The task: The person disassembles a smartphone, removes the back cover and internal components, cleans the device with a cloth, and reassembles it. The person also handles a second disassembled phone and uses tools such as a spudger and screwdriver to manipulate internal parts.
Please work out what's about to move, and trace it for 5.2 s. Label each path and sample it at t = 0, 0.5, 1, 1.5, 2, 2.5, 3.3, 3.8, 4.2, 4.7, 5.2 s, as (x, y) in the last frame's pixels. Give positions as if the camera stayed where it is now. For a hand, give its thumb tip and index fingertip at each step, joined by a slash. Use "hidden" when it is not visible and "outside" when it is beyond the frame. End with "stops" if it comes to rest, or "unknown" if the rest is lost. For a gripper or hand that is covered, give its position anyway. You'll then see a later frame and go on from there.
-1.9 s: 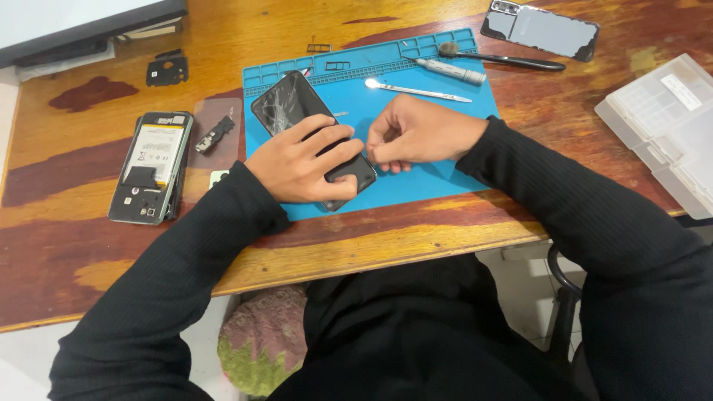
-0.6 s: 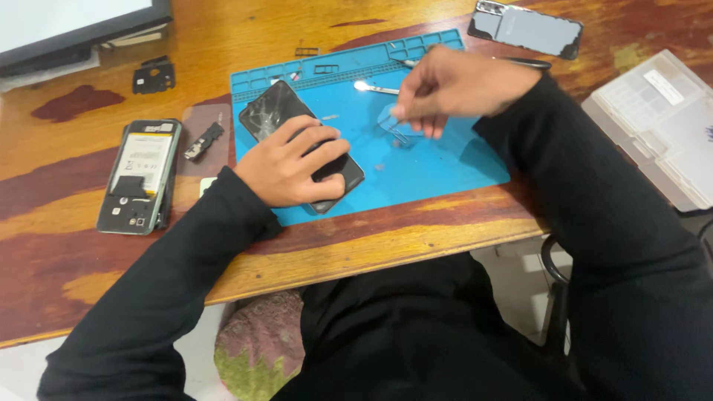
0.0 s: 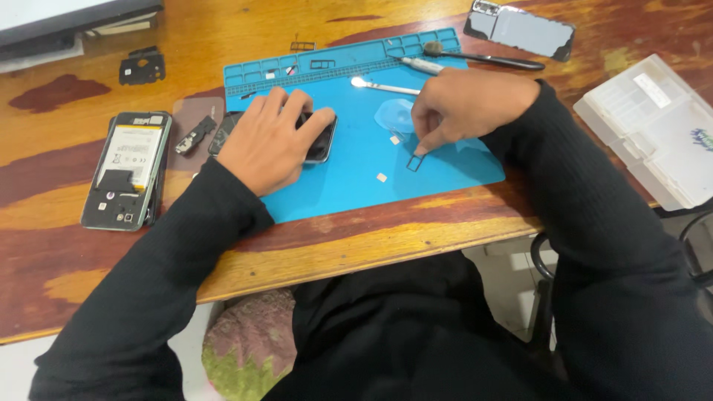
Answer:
black smartphone with cracked screen: (273, 137) (290, 144) stops
black SIM tray: (416, 162) (422, 159) (430, 156) (414, 134) (369, 93) (365, 91) (361, 93) (361, 91) (412, 25) (406, 47) (371, 112)
small white SIM card: (381, 177) hidden hidden hidden hidden (372, 88) (367, 91) (367, 89) hidden hidden hidden
small white SIM card: (394, 139) (394, 139) (394, 139) (394, 139) (394, 139) (394, 139) (394, 139) (394, 139) (395, 141) (384, 124) (371, 103)
left hand: (298, 147)/(326, 113) (356, 163)/(338, 112) (416, 156)/(420, 127) (427, 146)/(420, 135) (350, 87)/(345, 95) (349, 92)/(342, 101) (349, 92)/(346, 102) (350, 94)/(347, 99) (396, 149)/(395, 134) (386, 135)/(387, 128) (369, 103)/(367, 100)
right hand: (419, 150)/(425, 140) (397, 184)/(399, 177) (455, 98)/(454, 85) (451, 70)/(447, 56) (390, 92)/(385, 91) (379, 88)/(372, 86) (375, 88)/(371, 86) (376, 85)/(372, 82) (441, 26)/(439, 24) (417, 50)/(415, 50) (382, 99)/(378, 96)

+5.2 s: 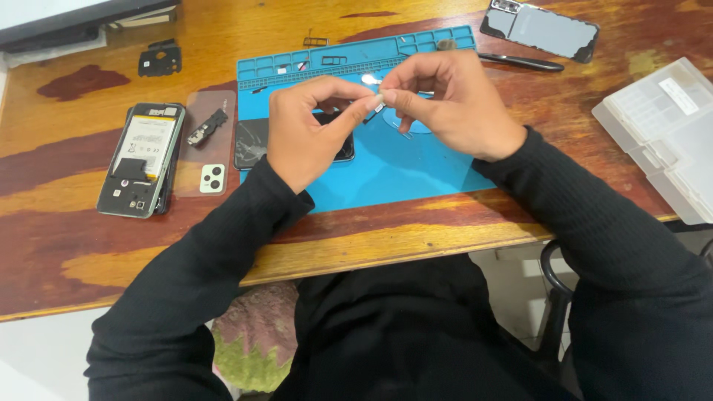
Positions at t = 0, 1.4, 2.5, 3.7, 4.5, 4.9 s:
black SIM tray: (374, 110) (370, 68) (370, 77) (373, 94) (375, 105) (400, 86)
small white SIM card: (378, 101) (373, 77) (375, 83) (374, 95) (379, 106) (408, 85)
left hand: (373, 102)/(371, 98) (353, 83)/(354, 75) (366, 87)/(372, 85) (366, 98)/(367, 88) (365, 112)/(365, 93) (365, 133)/(362, 90)
right hand: (386, 98)/(383, 95) (388, 79)/(384, 76) (385, 86)/(382, 80) (384, 92)/(379, 89) (380, 114)/(374, 103) (409, 92)/(409, 79)

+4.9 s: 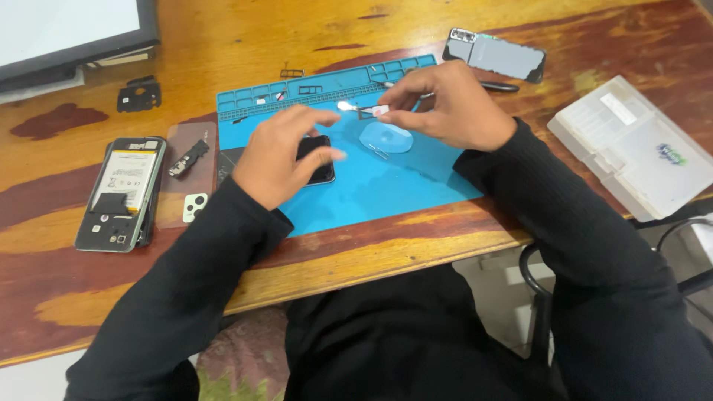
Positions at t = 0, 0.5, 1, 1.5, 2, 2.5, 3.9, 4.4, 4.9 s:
black smartphone with cracked screen: (278, 166) (268, 167) (266, 168) (268, 147) (293, 138) (272, 120) (257, 134) (302, 147) (310, 149)
black SIM tray: (372, 111) (474, 108) (461, 113) stops
small white SIM card: (380, 110) (483, 109) (463, 115) stops
flat blue plastic pry card: (387, 137) (387, 137) (387, 137) (387, 137) (387, 137) hidden hidden (347, 129) (330, 134)
left hand: (343, 155)/(338, 117) (291, 204)/(276, 139) (295, 202)/(267, 144) (304, 148)/(291, 122) (283, 111)/(294, 117) (239, 85)/(268, 106) (189, 94)/(250, 83) (261, 116)/(289, 100) (276, 125)/(297, 106)
right hand: (381, 116)/(381, 104) (482, 111)/(493, 105) (458, 122)/(473, 114) (339, 132)/(353, 102) (305, 203)/(299, 128) (326, 164)/(326, 137) (380, 119)/(394, 101) (331, 142)/(341, 129) (349, 135)/(318, 97)

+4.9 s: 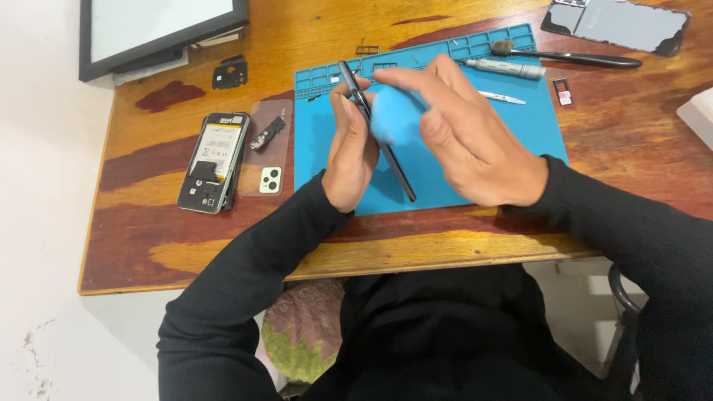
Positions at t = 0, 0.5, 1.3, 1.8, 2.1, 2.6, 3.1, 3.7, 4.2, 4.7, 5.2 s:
black smartphone with cracked screen: (378, 131) (377, 132) (381, 128) (388, 128) (398, 124) (403, 120) (394, 116) (382, 102) (356, 100) (308, 76) (308, 89)
flat blue plastic pry card: (399, 116) (421, 114) (432, 107) (426, 117) (441, 109) (445, 93) (431, 105) (430, 121) (421, 121) (384, 191) (407, 153)
left hand: (346, 106)/(368, 85) (347, 106)/(366, 88) (359, 109)/(371, 93) (379, 115)/(376, 94) (398, 104)/(393, 85) (398, 97)/(398, 74) (394, 128)/(388, 65) (387, 104)/(380, 63) (366, 88)/(363, 66) (300, 48)/(301, 28) (238, 65)/(322, 55)
right hand: (419, 119)/(390, 77) (415, 125)/(420, 106) (411, 120)/(419, 111) (407, 131)/(419, 123) (426, 126)/(435, 107) (426, 110)/(431, 91) (411, 123)/(414, 110) (410, 135)/(402, 119) (403, 127)/(384, 105) (369, 203)/(368, 198) (390, 169)/(410, 138)

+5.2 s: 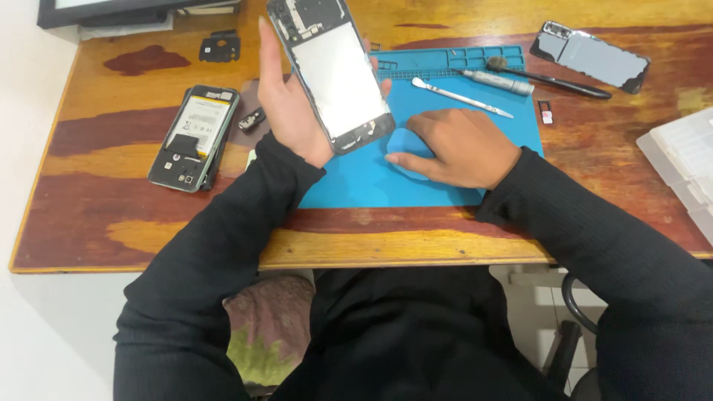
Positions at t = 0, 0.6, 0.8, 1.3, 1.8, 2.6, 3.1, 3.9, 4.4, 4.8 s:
black smartphone with cracked screen: (330, 67) (347, 91) (351, 97) (367, 120) (332, 68) (389, 128) (398, 140) (409, 156) (406, 156) (412, 161)
flat blue plastic pry card: (408, 149) hidden hidden hidden (427, 160) stops
left hand: (259, 29)/(351, 33) (300, 48)/(363, 53) (304, 52)/(366, 62) (337, 70)/(381, 91) (306, 25)/(343, 30) (385, 78)/(418, 92) (395, 94)/(418, 95) (409, 117)/(421, 75) (402, 111)/(427, 81) (413, 125)/(420, 78)
right hand: (394, 162)/(415, 134) (401, 156)/(384, 135) (400, 152)/(387, 133) (392, 159)/(384, 132) (402, 179)/(410, 123) (415, 113)/(428, 40) (429, 106)/(430, 56) (441, 107)/(436, 80) (434, 129)/(435, 73) (448, 116)/(437, 86)

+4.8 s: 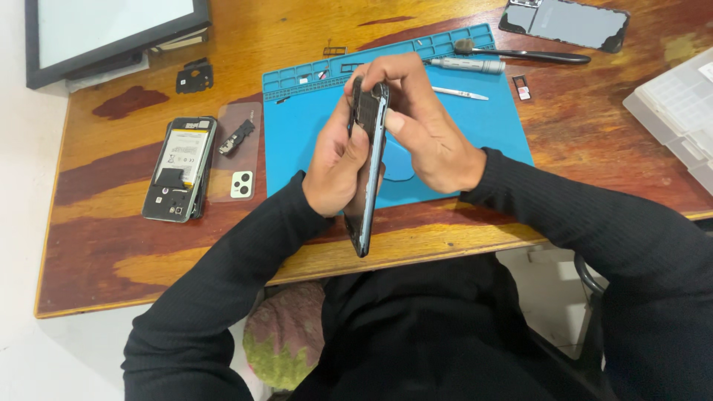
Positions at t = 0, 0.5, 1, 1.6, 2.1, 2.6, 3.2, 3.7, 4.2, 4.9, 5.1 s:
black smartphone with cracked screen: (367, 167) (371, 178) (370, 175) (304, 122) (329, 138) (339, 148) (339, 145) (326, 154) (323, 79) (305, 112) (310, 117)
flat blue plastic pry card: (398, 160) (398, 160) (398, 160) (380, 158) (386, 113) (364, 132) (364, 139) (370, 120) (392, 67) hidden hidden
left hand: (359, 133)/(370, 81) (363, 147)/(380, 89) (364, 144)/(395, 100) (314, 87)/(322, 74) (326, 81)/(349, 104) (337, 92)/(357, 117) (334, 88)/(355, 117) (336, 89)/(377, 118) (322, 94)/(344, 50) (297, 75)/(332, 80) (310, 92)/(338, 92)
right hand: (386, 120)/(373, 91) (398, 130)/(386, 116) (393, 130)/(386, 124) (376, 188)/(379, 137) (402, 97)/(385, 97) (374, 124)/(364, 115) (373, 133)/(363, 124) (385, 113)/(377, 110) (378, 69)/(398, 68) (359, 128)/(377, 126) (360, 139)/(375, 134)

